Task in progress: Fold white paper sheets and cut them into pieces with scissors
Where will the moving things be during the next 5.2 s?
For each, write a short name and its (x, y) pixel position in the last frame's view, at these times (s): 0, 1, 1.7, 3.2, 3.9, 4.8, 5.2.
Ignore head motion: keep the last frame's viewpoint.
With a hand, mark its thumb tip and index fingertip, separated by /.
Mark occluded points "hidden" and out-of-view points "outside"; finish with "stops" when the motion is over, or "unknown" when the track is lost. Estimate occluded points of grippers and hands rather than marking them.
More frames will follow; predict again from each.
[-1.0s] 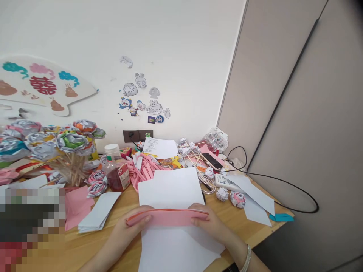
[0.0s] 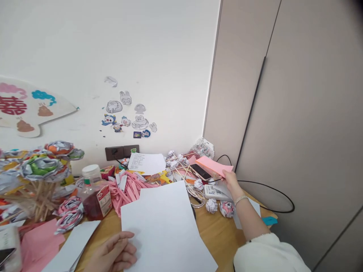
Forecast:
stack of pink and orange paper strips: (216, 166) (215, 175) stops
stack of white paper sheets: (164, 234) (162, 234) (160, 204) (164, 235) (165, 264) (155, 242) (154, 242)
left hand: (133, 235)/(133, 236) (130, 226)/(124, 213) (124, 210)/(125, 203) unknown

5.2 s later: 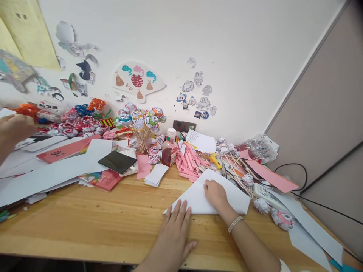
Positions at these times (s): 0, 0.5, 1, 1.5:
stack of white paper sheets: (201, 198) (202, 200) (201, 212) (199, 211)
left hand: (192, 242)/(193, 210) (189, 248)/(192, 212) (184, 258)/(188, 222) (191, 271)/(191, 223)

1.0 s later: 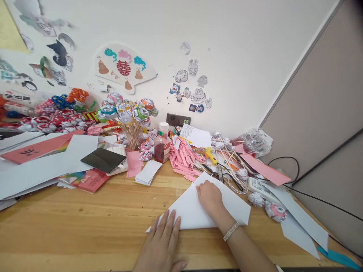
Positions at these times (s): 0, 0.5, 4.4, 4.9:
stack of white paper sheets: (196, 209) (194, 208) hidden (156, 142)
black scissors: (220, 172) (220, 172) (220, 172) (220, 183)
left hand: (178, 258)/(181, 220) (185, 271)/(185, 221) unknown

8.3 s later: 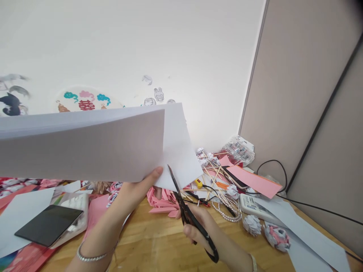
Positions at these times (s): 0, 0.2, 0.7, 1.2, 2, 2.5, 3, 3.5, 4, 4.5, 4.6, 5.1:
stack of white paper sheets: (113, 146) (113, 145) (112, 143) (127, 146) (145, 149) (150, 153) (154, 154) (159, 158) (160, 159) (170, 167) stops
black scissors: (184, 206) (185, 206) (186, 204) (190, 205) (195, 202) (195, 204) (193, 193) (198, 194) (198, 198) (200, 189) stops
white paper offcut strips: hidden hidden hidden hidden (199, 160) (200, 162) (203, 160) (206, 160) (204, 160) (207, 163) stops
right hand: (183, 230)/(176, 221) (181, 230)/(179, 223) (179, 231)/(180, 221) (183, 224)/(181, 218) (187, 216)/(186, 217) (181, 221)/(186, 218) (190, 211)/(187, 221) (189, 202)/(190, 210) (189, 208)/(193, 215) (195, 198)/(191, 208) (194, 198)/(191, 207) (192, 198)/(190, 203)

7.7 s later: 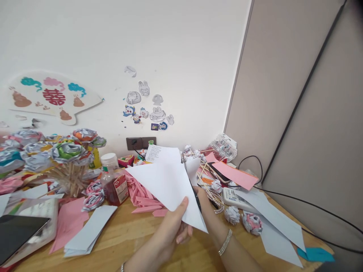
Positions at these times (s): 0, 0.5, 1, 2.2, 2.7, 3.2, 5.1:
stack of white paper sheets: (169, 187) (174, 190) (139, 167) (184, 186) (179, 173) (171, 167) (172, 184)
black scissors: (196, 196) (199, 195) (191, 179) (216, 171) (206, 173) (207, 173) (198, 181)
white paper offcut strips: (193, 168) (195, 194) (197, 228) stops
left hand: (187, 196)/(196, 221) (191, 200)/(195, 224) (170, 179)/(174, 199) (186, 229)/(186, 220) (169, 187)/(163, 197) (154, 180)/(148, 192) (150, 193)/(140, 200)
right hand: (185, 184)/(183, 184) (189, 183)/(182, 190) (181, 189)/(184, 184) (204, 176)/(207, 167) (195, 181)/(197, 171) (196, 183)/(198, 174) (186, 197)/(186, 183)

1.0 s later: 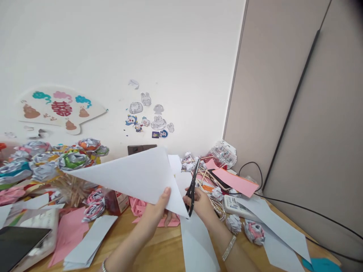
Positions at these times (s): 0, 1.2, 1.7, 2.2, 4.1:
stack of white paper sheets: (142, 175) (185, 193) (180, 181) (172, 175) (173, 192)
black scissors: (192, 187) (216, 178) (206, 180) (207, 181) (199, 189)
left hand: (172, 187)/(175, 207) (188, 238)/(188, 229) (170, 195)/(164, 206) (156, 188)/(149, 200) (151, 202)/(142, 209)
right hand: (183, 197)/(185, 192) (204, 183)/(207, 174) (196, 188)/(198, 179) (197, 190)/(199, 182) (187, 204)/(187, 191)

